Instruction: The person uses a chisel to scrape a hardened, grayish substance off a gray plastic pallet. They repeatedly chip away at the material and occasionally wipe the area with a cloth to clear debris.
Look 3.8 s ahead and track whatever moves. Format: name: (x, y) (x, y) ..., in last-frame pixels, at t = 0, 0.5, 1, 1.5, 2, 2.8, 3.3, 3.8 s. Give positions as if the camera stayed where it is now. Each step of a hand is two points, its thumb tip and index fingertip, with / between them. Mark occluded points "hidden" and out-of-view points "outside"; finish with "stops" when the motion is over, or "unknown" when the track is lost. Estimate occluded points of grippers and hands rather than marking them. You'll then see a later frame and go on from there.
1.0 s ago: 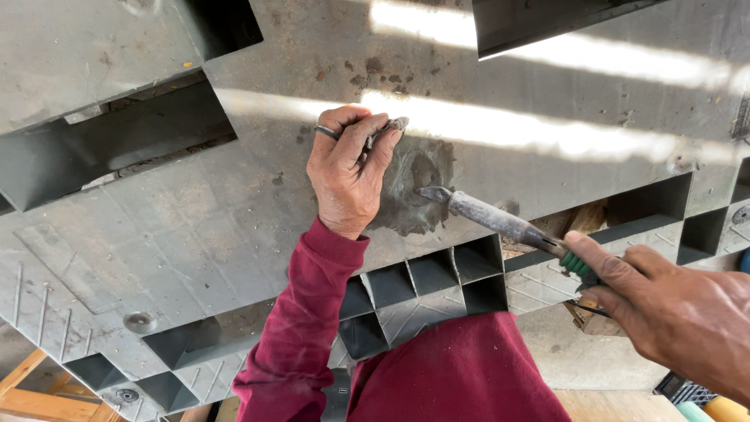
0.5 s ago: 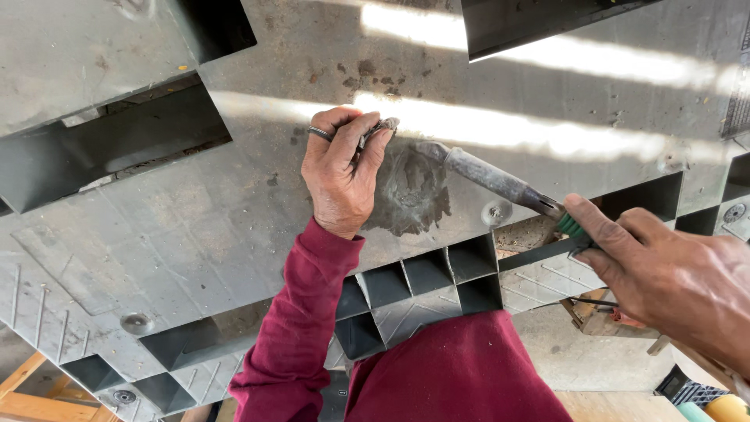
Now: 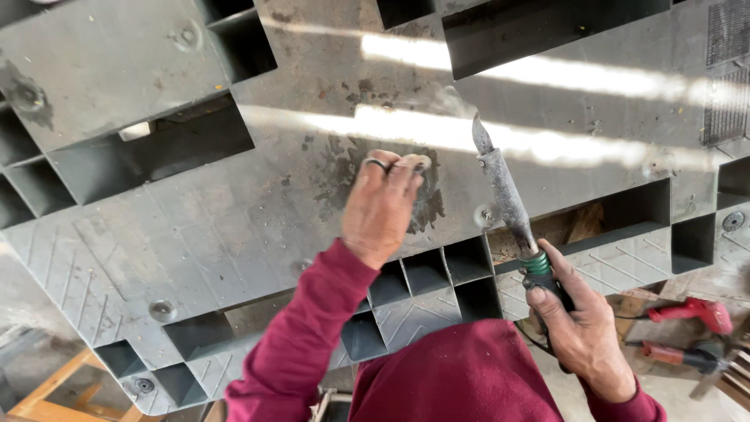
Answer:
chisel-tipped soldering iron with green handle: (519, 225) (533, 223) (560, 224) (588, 225) (496, 260) (452, 260) (449, 257) (469, 246)
small gray wadded cloth: (416, 164) (414, 182) (429, 214) (391, 197) (392, 261) (367, 247) stops
left hand: (418, 179)/(414, 159) (410, 186)/(413, 182) (421, 224)/(428, 212) (395, 210)/(389, 198) (397, 263)/(387, 252) (371, 252)/(362, 242) stops
right hand: (533, 292)/(546, 247) (545, 294)/(557, 246) (672, 332)/(696, 280) (619, 304)/(631, 252) (537, 327)/(533, 268) (489, 329)/(487, 269) (486, 330)/(484, 270) (503, 321)/(503, 264)

